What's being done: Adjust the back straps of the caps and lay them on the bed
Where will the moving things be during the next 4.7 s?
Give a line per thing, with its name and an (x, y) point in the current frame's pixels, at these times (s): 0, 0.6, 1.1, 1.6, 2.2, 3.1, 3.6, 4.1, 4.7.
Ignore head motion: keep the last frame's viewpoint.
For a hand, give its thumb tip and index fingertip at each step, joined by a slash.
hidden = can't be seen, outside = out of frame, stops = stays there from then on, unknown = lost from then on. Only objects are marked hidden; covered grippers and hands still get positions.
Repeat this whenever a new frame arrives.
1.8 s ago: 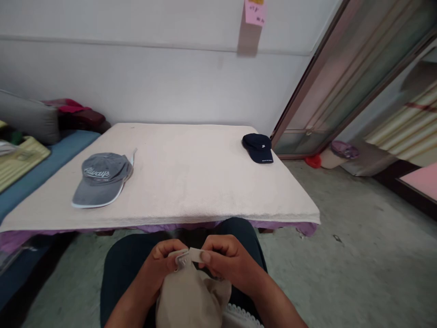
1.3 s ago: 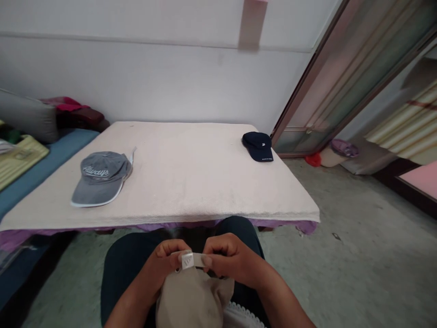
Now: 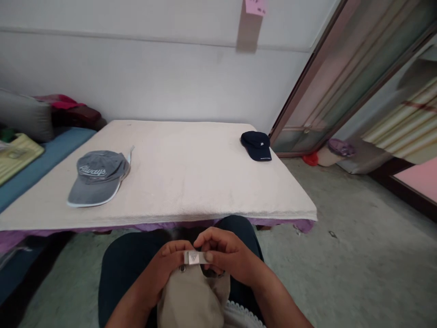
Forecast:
left hand: (196, 253)/(196, 260) (191, 254)/(185, 254) (192, 251)/(183, 263) (189, 254)/(182, 267) (188, 269)/(185, 259) (188, 265)/(182, 258) (186, 262)/(182, 255) (185, 253)/(179, 268) (189, 263)/(175, 275)
right hand: (203, 256)/(196, 247) (200, 266)/(194, 255) (200, 266)/(195, 258) (200, 266)/(197, 256) (198, 264)/(199, 253) (197, 266)/(198, 253) (197, 266)/(197, 253) (201, 271)/(195, 259) (198, 275)/(191, 263)

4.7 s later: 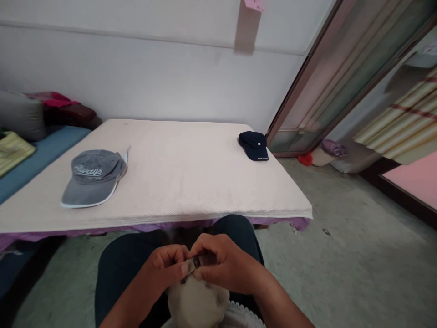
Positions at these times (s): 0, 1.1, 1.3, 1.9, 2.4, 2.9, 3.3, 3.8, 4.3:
beige cap: (197, 300) (158, 298) (170, 309) (205, 309) (203, 301) stops
left hand: (191, 263)/(176, 275) (153, 257)/(152, 275) (163, 270)/(152, 290) (191, 263)/(179, 279) (191, 254)/(179, 268) (188, 266)/(179, 282) (192, 262)/(179, 273) (189, 263)/(178, 273) (184, 268)/(187, 277)
right hand: (200, 274)/(192, 263) (165, 273)/(157, 263) (176, 280)/(165, 271) (203, 278)/(193, 270) (198, 273)/(191, 265) (199, 276)/(191, 267) (196, 280)/(188, 272) (196, 280)/(185, 267) (199, 257)/(201, 261)

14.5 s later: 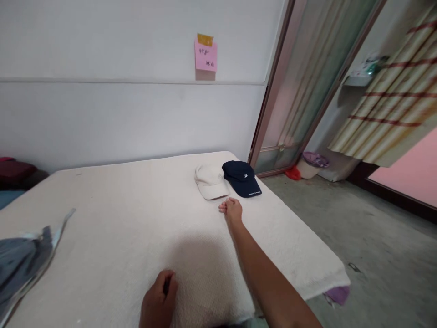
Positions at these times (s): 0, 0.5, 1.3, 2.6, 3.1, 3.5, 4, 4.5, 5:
gray "Always" cap: (20, 264) (20, 264) (20, 264) outside outside outside hidden hidden hidden
left hand: (177, 276)/(176, 279) (110, 306)/(115, 305) outside outside unknown
right hand: (227, 195)/(226, 194) (203, 268)/(201, 265) (202, 268)/(203, 262) outside unknown

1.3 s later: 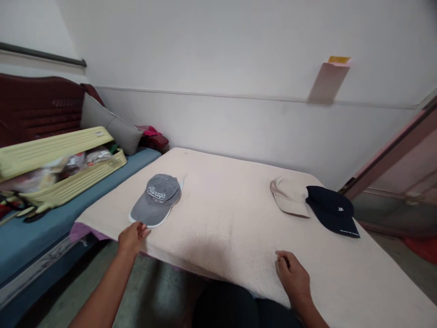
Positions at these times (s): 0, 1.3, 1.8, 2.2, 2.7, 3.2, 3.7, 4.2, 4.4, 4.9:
gray "Always" cap: (158, 198) (227, 260) outside outside outside outside hidden hidden hidden hidden
left hand: (138, 219)/(140, 219) (213, 287)/(208, 270) unknown
right hand: (280, 258)/(278, 254) (315, 289)/(278, 275) outside outside outside outside unknown

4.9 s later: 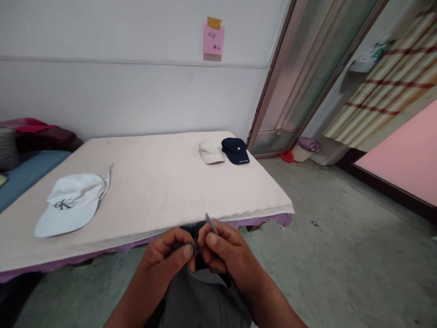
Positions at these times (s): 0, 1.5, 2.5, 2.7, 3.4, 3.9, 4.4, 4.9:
right hand: (206, 232)/(202, 243) (202, 242)/(203, 247) (199, 239)/(203, 251) (199, 235)/(202, 248) (199, 245)/(202, 255) (202, 244)/(199, 239) (200, 252)/(196, 245) (205, 245)/(207, 242)

